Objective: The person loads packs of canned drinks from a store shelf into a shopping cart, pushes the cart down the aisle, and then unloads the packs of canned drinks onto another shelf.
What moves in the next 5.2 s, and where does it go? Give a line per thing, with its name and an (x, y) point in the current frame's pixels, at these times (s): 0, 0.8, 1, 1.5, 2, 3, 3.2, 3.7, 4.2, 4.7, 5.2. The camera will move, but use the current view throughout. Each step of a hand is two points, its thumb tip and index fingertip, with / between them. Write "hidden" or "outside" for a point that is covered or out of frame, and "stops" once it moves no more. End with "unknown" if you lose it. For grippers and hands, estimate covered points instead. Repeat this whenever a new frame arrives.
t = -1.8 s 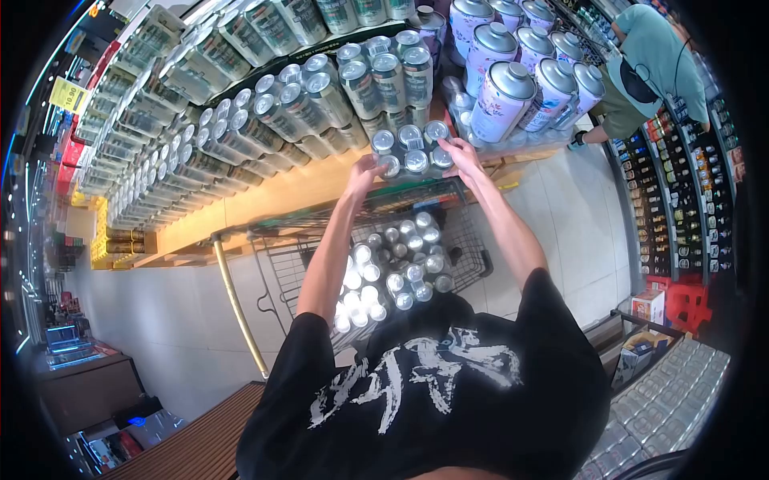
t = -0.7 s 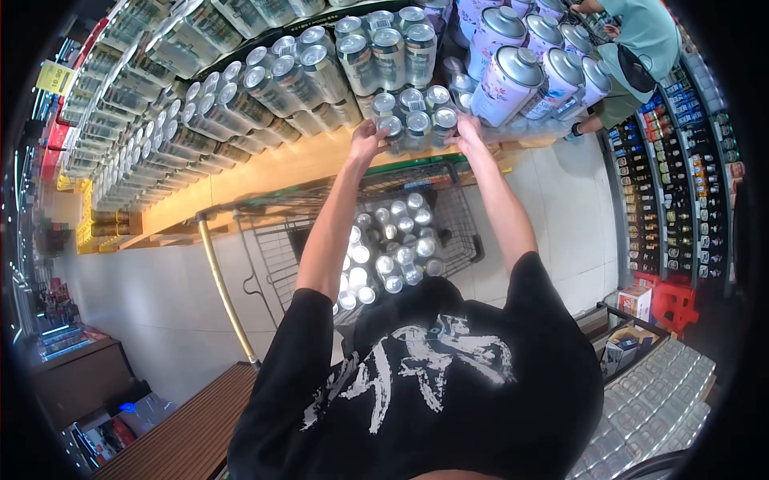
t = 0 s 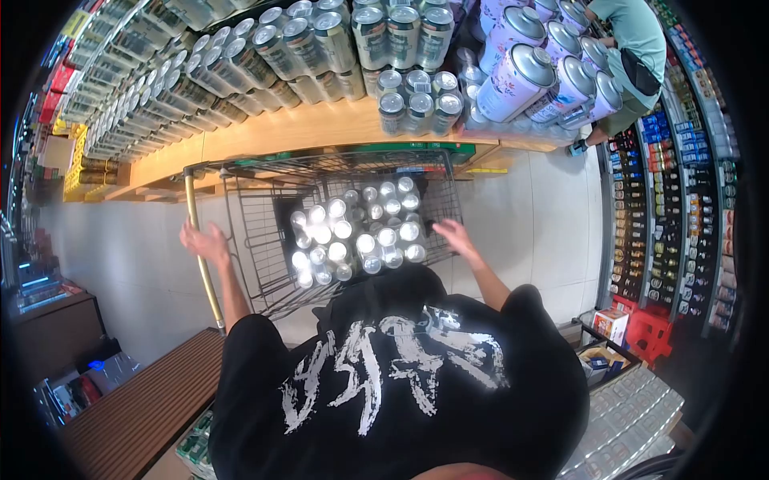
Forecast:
wire shopping cart: (336, 234) (314, 243) (307, 246) (291, 249) (287, 243) (288, 234) stops
six-pack of cans: (392, 245) (392, 245) (392, 245) (392, 245) (392, 245) (351, 241) (352, 243) (337, 173) (333, 110) (337, 107) (344, 106)
left hand: (207, 221)/(187, 217) (196, 253)/(194, 260) (189, 255)/(190, 262) (177, 260)/(178, 265) (172, 252)/(172, 256) (314, 249)/(317, 253) (315, 250)/(317, 256) (276, 177)/(283, 176) (285, 109)/(288, 114) (294, 100)/(296, 104) (252, 152)/(241, 140)
right hand: (435, 224)/(443, 221) (397, 244)/(403, 248) (390, 247)/(395, 251) (369, 251)/(374, 255) (357, 250)/(363, 255) (350, 234)/(352, 240) (356, 236)/(360, 243) (344, 173)/(351, 176) (348, 101)/(353, 103) (348, 117)/(347, 120) (366, 167)/(375, 160)

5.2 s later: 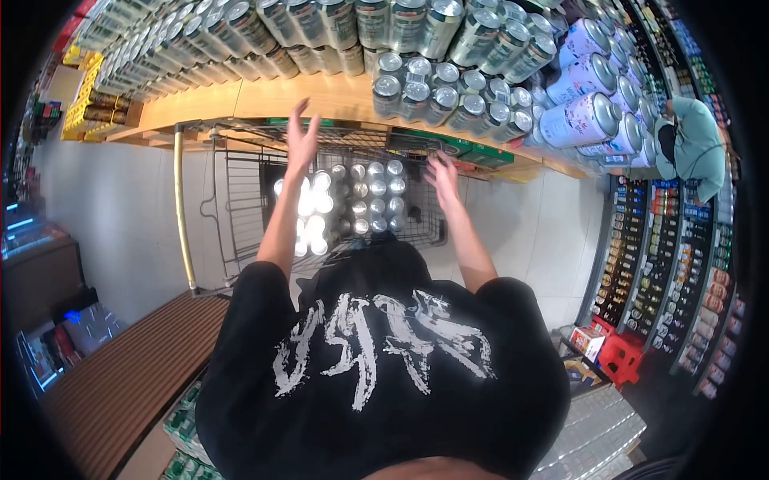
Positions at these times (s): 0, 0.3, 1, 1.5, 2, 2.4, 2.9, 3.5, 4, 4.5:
wire shopping cart: (324, 206) (327, 196) (313, 205) (294, 210) (281, 205) (273, 203) stops
six-pack of cans: (311, 193) (311, 193) (311, 193) (311, 193) (311, 193) (311, 193) (271, 193) (271, 195) (276, 187) (307, 107)
left hand: (318, 115)/(306, 99) (191, 205)/(170, 208) (184, 221)/(180, 224) (171, 219)/(167, 220) (163, 215)/(163, 215) (159, 212)/(158, 211) (216, 214)/(209, 196) (242, 186)/(242, 194) (238, 191)/(235, 196) (257, 103)/(260, 110)
right hand: (432, 158)/(436, 152) (446, 227)/(457, 220) (417, 244)/(446, 236) (396, 255)/(427, 248) (384, 245)/(413, 236) (376, 242)/(403, 230) (267, 188)/(286, 185) (275, 194)/(283, 190) (283, 185)/(297, 186) (318, 105)/(328, 111)

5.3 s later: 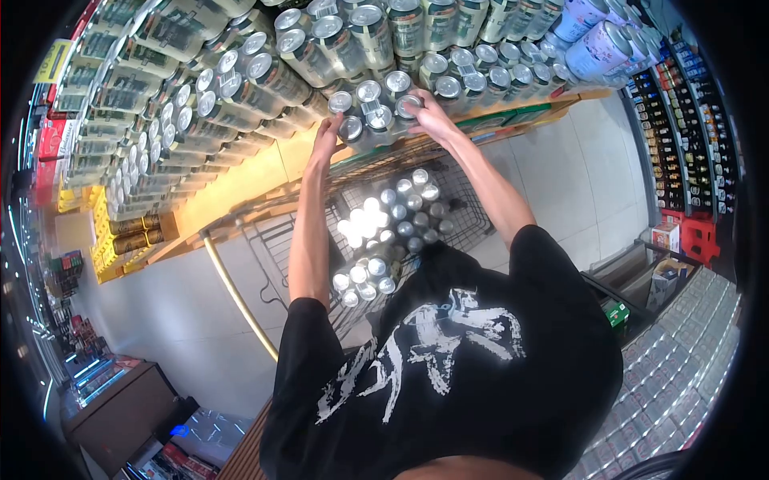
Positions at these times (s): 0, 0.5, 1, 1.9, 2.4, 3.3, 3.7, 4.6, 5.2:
wire shopping cart: (363, 240) (363, 240) (363, 240) (361, 254) (361, 268) (353, 268) (346, 266) (315, 252) (315, 251)
six-pack of cans: (374, 109) (382, 104) (389, 100) stops
left hand: (340, 113)/(341, 119) (371, 133)/(349, 113) (358, 168)/(344, 156) (244, 303)/(249, 303) (250, 323)/(255, 322) (236, 327)/(241, 325) (227, 325)/(234, 327) (207, 312)/(213, 315) (201, 302)/(209, 302)
right hand: (404, 104)/(410, 95) (406, 127)/(410, 112) (425, 159)/(435, 138) (430, 267)/(430, 265) (417, 292)/(417, 286) (448, 279)/(453, 268) (451, 265)/(459, 258) (414, 258)/(421, 251) (410, 254)/(415, 244)

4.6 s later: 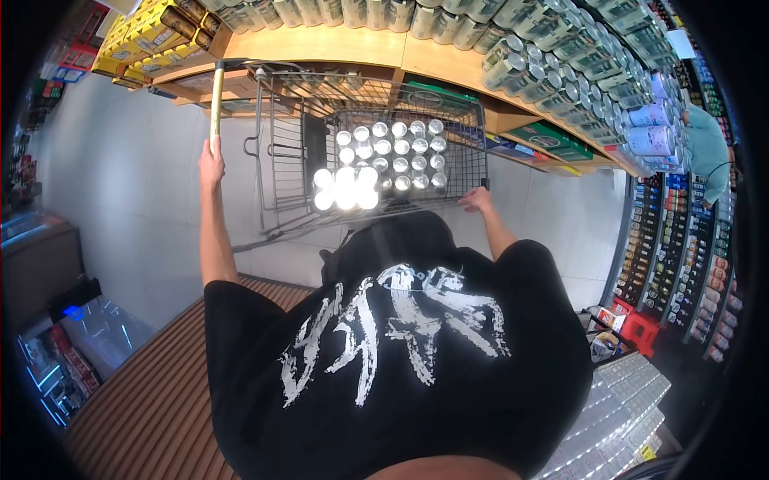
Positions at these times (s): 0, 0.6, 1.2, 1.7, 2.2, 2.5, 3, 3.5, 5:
six-pack of cans: (346, 190) (346, 190) (346, 190) (343, 182) (347, 176) (374, 129) (441, 70) (453, 49) (456, 52)
left hand: (217, 137)/(218, 149) (215, 125)/(219, 134) (214, 130)/(189, 125) (314, 179)/(307, 171) (319, 175)/(320, 181) (344, 162)/(334, 162) (413, 64)/(399, 67) (433, 45)/(424, 41) (261, 120)/(263, 109)
right hand: (458, 201)/(465, 199) (455, 196)/(461, 190) (477, 179)/(479, 176) (365, 172)/(378, 175) (368, 173)/(383, 175) (403, 153)/(421, 153) (467, 80)/(482, 82) (481, 58)/(486, 57) (464, 177)/(471, 174)

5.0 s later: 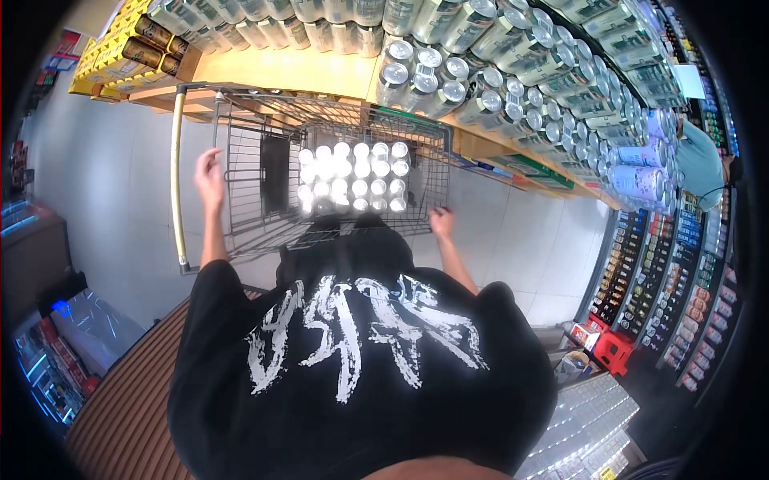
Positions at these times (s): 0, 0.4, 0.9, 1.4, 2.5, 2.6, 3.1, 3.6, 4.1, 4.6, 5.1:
wire shopping cart: (327, 172) (319, 173) (305, 183) (284, 190) (265, 180) (264, 179) (260, 183) (271, 181) stops
six-pack of cans: (379, 196) (379, 196) (379, 196) (379, 196) (379, 196) (379, 196) (379, 196) (379, 196) (333, 202) (342, 204) (342, 202)
left hand: (216, 162)/(217, 151) (182, 173)/(178, 173) (173, 181)/(169, 183) (156, 193)/(154, 194) (144, 172)/(142, 172) (143, 170)/(142, 171) (144, 168)/(145, 169) (226, 172)/(229, 167) (305, 201)/(302, 199) (319, 190)/(310, 190) (326, 183)/(322, 188)
right hand: (426, 210)/(435, 206) (410, 229)/(417, 222) (363, 235)/(373, 237) (339, 245)/(346, 252) (352, 232)/(355, 228) (352, 230)/(355, 227) (353, 231)/(357, 228) (363, 216)/(363, 214) (346, 198)/(356, 196) (355, 199)/(358, 205) (354, 189)/(359, 197)

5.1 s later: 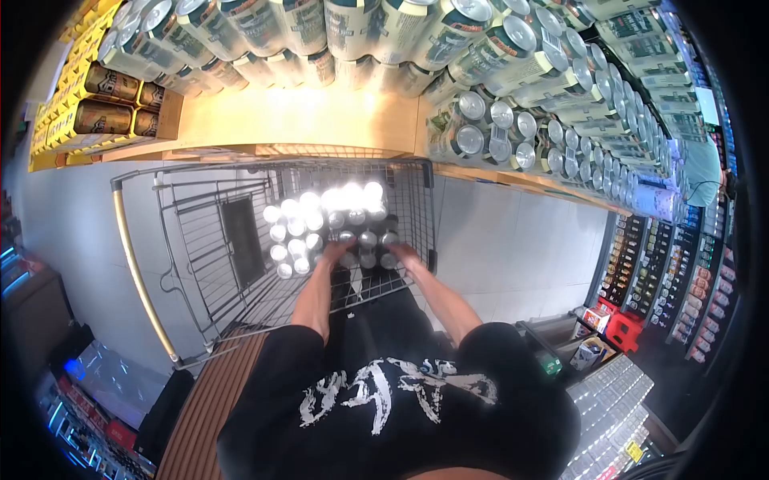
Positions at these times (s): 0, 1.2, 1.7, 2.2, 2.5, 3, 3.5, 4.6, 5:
wire shopping cart: (288, 242) (288, 242) (288, 242) (288, 242) (288, 242) (282, 239) (283, 243) (259, 234) (253, 232)
six-pack of cans: (368, 248) (368, 149) (375, 107) (392, 112) stops
left hand: (353, 238)/(347, 239) (334, 162)/(316, 146) (354, 122)/(331, 96) (357, 145)/(346, 104) (345, 196)/(333, 167) (152, 276)/(136, 275) (148, 286)/(137, 272) (128, 278)/(113, 257) (121, 275)/(105, 258)
right hand: (387, 243)/(390, 247) (416, 167)/(417, 151) (424, 129)/(424, 115) (384, 158)/(427, 127) (401, 208)/(405, 189) (431, 277)/(440, 257) (412, 285)/(435, 270) (393, 269)/(392, 262) (392, 259)/(389, 255)

